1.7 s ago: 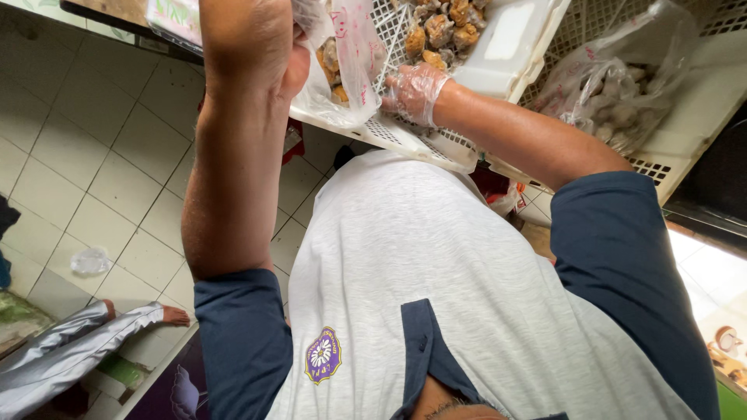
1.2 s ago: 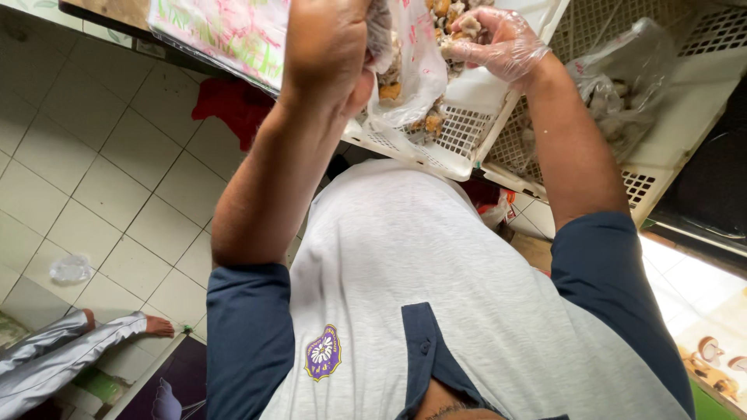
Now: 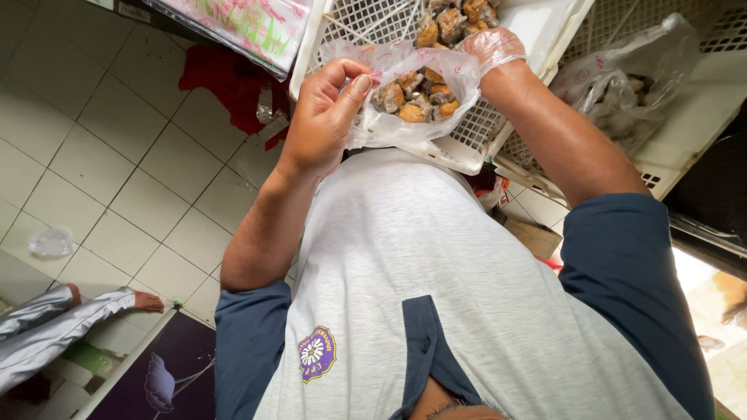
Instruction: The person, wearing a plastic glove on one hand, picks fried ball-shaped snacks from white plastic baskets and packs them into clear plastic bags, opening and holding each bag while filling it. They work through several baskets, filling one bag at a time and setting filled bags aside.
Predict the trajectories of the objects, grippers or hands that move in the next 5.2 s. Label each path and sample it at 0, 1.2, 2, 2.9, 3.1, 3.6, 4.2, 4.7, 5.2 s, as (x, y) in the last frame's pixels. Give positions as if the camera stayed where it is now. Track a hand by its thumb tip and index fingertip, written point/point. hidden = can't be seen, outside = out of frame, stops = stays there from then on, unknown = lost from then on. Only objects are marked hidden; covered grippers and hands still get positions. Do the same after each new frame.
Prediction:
clear plastic bag with pink print: (409, 96) (403, 88) (382, 98) (371, 71) (379, 83) (380, 86) (362, 77) (357, 56) (379, 88)
fried snack ball: hidden (475, 4) (403, 85) hidden hidden hidden hidden hidden hidden
left hand: (368, 78)/(376, 83) (382, 116)/(374, 80) (351, 60)/(363, 63) (264, 28)/(276, 32) (297, 74)/(308, 68) (325, 106)/(329, 104) (261, 36)/(282, 9) outside (323, 109)/(319, 61)
right hand: (453, 64)/(463, 61) (453, 70)/(465, 43) (395, 94)/(390, 80) (434, 118)/(432, 110) (435, 120)/(426, 110) (464, 136)/(458, 115) (437, 70)/(432, 54) (425, 107)/(409, 94) (457, 112)/(463, 89)

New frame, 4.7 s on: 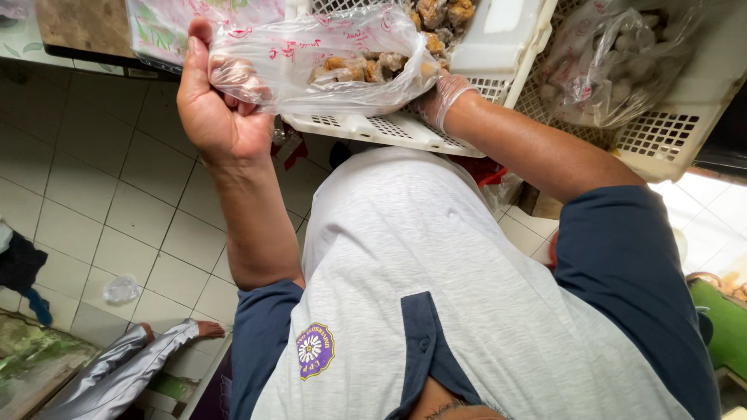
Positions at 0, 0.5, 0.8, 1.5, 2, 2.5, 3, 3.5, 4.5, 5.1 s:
clear plastic bag with pink print: (344, 64) (368, 91) (348, 99) (340, 87) (342, 88) (344, 88) (358, 89) (357, 93) (347, 94) (405, 100)
fried snack ball: hidden hidden hidden hidden hidden outside (387, 86) hidden hidden hidden
left hand: (189, 41)/(199, 27) (317, 125)/(306, 79) (293, 112)/(285, 81) (214, 103)/(202, 84) (226, 114)/(215, 100) (237, 120)/(228, 102) (314, 116)/(314, 105) (259, 112)/(258, 106) (283, 125)/(263, 97) (361, 178)/(366, 145)
right hand: (426, 95)/(408, 86) (455, 95)/(456, 71) (396, 75)/(397, 70) (446, 86)/(416, 48) (431, 77)/(411, 46) (450, 11)/outside (393, 97)/(371, 85) (445, 44)/(443, 46) (429, 91)/(412, 72) (458, 144)/(445, 97)

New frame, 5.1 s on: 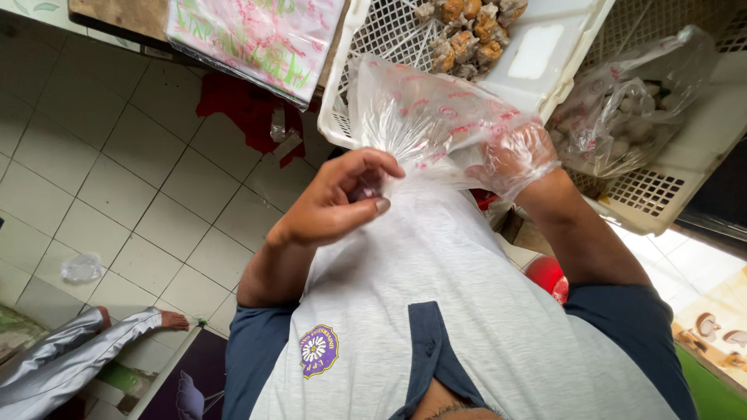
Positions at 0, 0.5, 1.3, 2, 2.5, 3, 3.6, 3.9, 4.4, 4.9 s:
clear plastic bag with pink print: (432, 128) (430, 117) (444, 109) (424, 120) (435, 118) (448, 116) (444, 115) (426, 116) (445, 117) (434, 113)
fried snack ball: hidden hidden hidden hidden hidden hidden (498, 74) (449, 118) hidden hidden
left hand: (385, 197)/(396, 167) (385, 114)/(389, 110) (390, 104)/(386, 100) (410, 97)/(400, 103) (411, 113)/(399, 116) (410, 113)/(396, 117) (404, 105)/(393, 110) stops
right hand: (469, 175)/(464, 129) (472, 178)/(462, 159) (448, 27)/(449, 11) (438, 119)/(419, 104) (442, 116)/(442, 120) (477, 38)/(493, 26) (508, 74)/(503, 56) (445, 127)/(445, 114) (502, 19)/outside (467, 136)/(456, 113)

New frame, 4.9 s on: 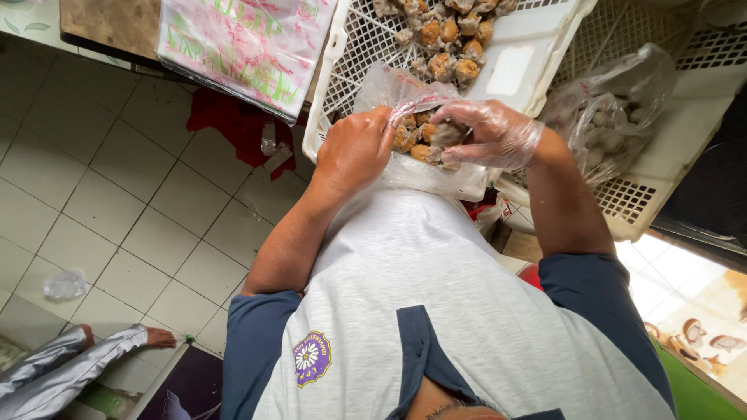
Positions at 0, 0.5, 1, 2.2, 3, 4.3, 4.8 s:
left hand: (397, 120)/(385, 124) (396, 120)/(388, 122) (399, 126)/(391, 127) (394, 120)/(388, 120) (398, 119)/(396, 112) stops
right hand: (452, 150)/(441, 128) (420, 41)/(438, 11) (488, 47)/(490, 21) outside (458, 60)/(458, 54) (444, 151)/(434, 129) (456, 45)/(444, 31)

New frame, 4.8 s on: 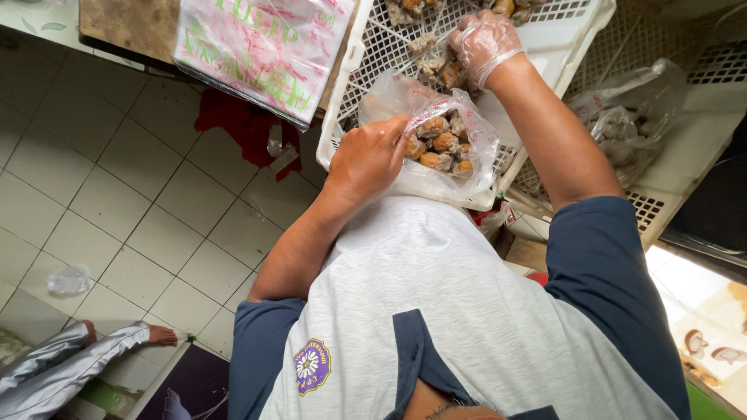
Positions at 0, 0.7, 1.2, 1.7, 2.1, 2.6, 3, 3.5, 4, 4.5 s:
fried snack ball: hidden hidden (538, 38) (528, 111) (483, 156) hidden hidden hidden hidden hidden
left hand: (410, 132)/(409, 122) (414, 127)/(409, 124) (416, 138)/(413, 133) (416, 146)/(416, 136) (410, 132)/(413, 125) (411, 134)/(413, 125) (413, 152)/(418, 134) (409, 137)/(409, 125) (417, 156)/(422, 142) (417, 155)/(421, 145)
right hand: (468, 54)/(456, 40) (470, 45)/(464, 30) (529, 35)/(532, 23) (525, 107)/(524, 95) (470, 174)/(468, 151) (429, 168)/(426, 138) (476, 57)/(475, 34) (517, 68)/(505, 55) (473, 97)/(468, 89) (468, 54)/(464, 35)

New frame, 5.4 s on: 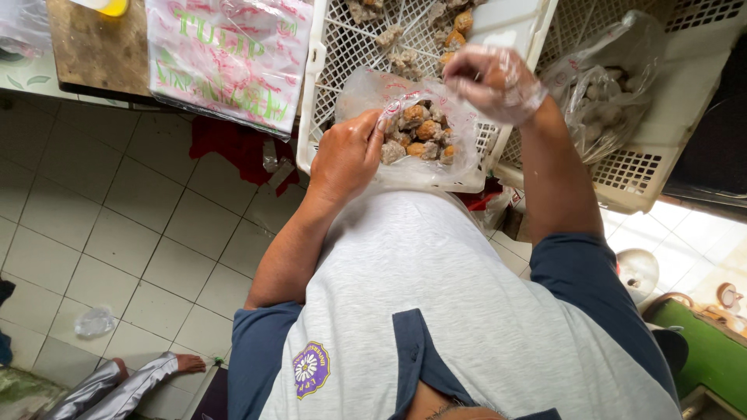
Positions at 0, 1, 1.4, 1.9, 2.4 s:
fried snack ball: hidden hidden (470, 30) (446, 139) hidden
right hand: (450, 85)/(445, 79) (445, 70)/(436, 64) (459, 46)/(465, 6) (443, 159)/(432, 133) (455, 51)/(454, 43)

